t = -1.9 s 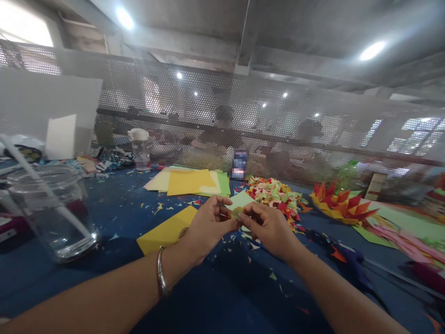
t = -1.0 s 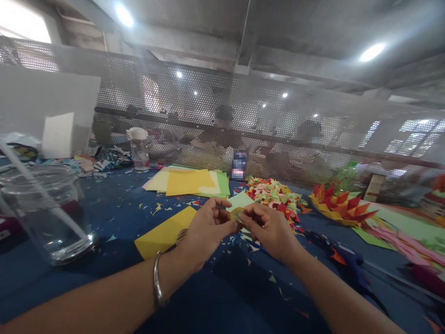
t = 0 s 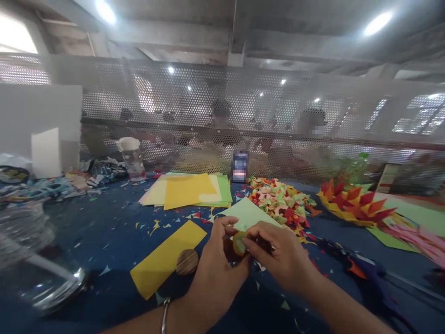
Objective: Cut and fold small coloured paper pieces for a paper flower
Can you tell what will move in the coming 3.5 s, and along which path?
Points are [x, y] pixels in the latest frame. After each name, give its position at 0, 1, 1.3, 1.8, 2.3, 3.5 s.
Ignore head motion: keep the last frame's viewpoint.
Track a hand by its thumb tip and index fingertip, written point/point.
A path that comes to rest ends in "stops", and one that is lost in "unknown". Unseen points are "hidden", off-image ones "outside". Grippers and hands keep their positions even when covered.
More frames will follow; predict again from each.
small folded yellow and green paper piece: [239, 243] [237, 235] [236, 240] [239, 235] [237, 236] [240, 234]
left hand: [254, 252]/[237, 223] [243, 250]/[234, 226] [246, 253]/[236, 229] [241, 238]/[234, 242] [241, 240]/[231, 238] [237, 243]/[237, 240]
right hand: [246, 242]/[248, 249] [243, 238]/[247, 247] [242, 239]/[245, 246] [243, 239]/[245, 246] [243, 239]/[244, 245] [244, 240]/[244, 234]

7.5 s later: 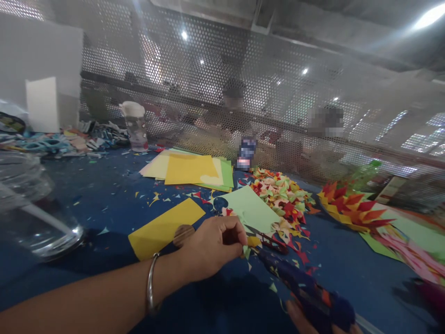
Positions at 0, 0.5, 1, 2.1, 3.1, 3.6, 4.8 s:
small folded yellow and green paper piece: [251, 243] [252, 240] [247, 229] [241, 235] [243, 244] [247, 238] [244, 236]
left hand: [241, 251]/[244, 246] [242, 249]/[243, 243] [249, 236]/[245, 222] [243, 242]/[241, 226] [241, 247]/[240, 244] [253, 255]/[246, 252] [246, 229]/[239, 233]

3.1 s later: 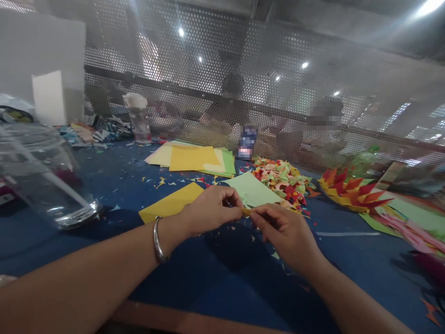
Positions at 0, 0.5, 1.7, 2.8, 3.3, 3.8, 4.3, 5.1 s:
left hand: [245, 213]/[243, 212] [255, 217]/[249, 217] [249, 195]/[242, 200] [252, 199]/[246, 203] [251, 202]/[246, 205] [251, 202]/[246, 206] [254, 207]/[248, 212] [249, 209]/[247, 210]

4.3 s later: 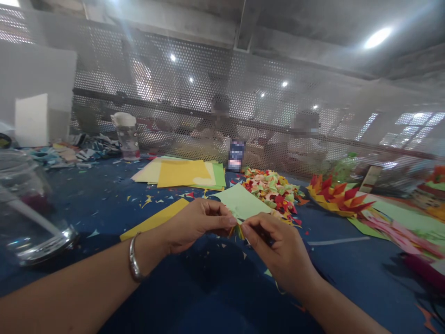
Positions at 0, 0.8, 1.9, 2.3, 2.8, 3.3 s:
small folded yellow and green paper piece: [238, 229] [238, 225] [237, 223] [231, 210] [232, 212] [233, 215]
dark blue hot glue gun: hidden hidden hidden [309, 256] [310, 260] [331, 258]
left hand: [240, 223]/[235, 229] [236, 225]/[234, 226] [232, 225]/[230, 220] [226, 211]/[223, 208] [227, 210]/[225, 211] [230, 214]/[226, 215]
right hand: [246, 228]/[244, 237] [246, 229]/[245, 234] [251, 222]/[252, 230] [302, 257]/[307, 252] [308, 271]/[309, 260] [334, 267]/[326, 274]

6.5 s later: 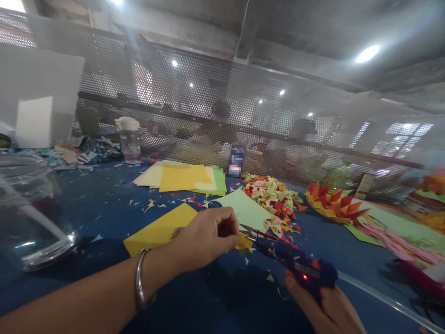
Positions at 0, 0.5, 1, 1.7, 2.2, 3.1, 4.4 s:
small folded yellow and green paper piece: [243, 242] [244, 243] [244, 235] [244, 228] [245, 233] [242, 231] [229, 241]
dark blue hot glue gun: hidden hidden [327, 261] [349, 258] [334, 252] stops
left hand: [238, 241]/[236, 236] [237, 241]/[236, 237] [238, 234]/[238, 230] [238, 224]/[232, 222] [240, 230]/[235, 228] [221, 195]/[218, 204] [216, 214]/[220, 215]

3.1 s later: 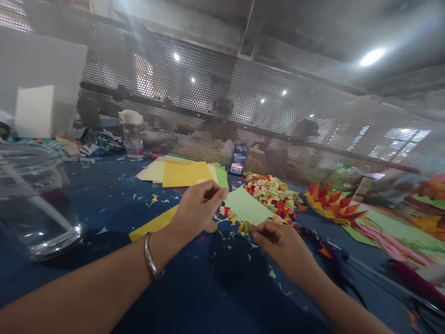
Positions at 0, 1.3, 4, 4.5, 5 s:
small folded yellow and green paper piece: [245, 228] [232, 237] stops
left hand: [228, 192]/[225, 201] [221, 211]/[223, 212] [207, 192]/[212, 191] [201, 205]/[195, 194] [202, 217]/[189, 197]
right hand: [253, 233]/[253, 243] [263, 240]/[264, 247] [246, 200]/[249, 204] [275, 188]/[275, 190] [241, 212]/[243, 208]

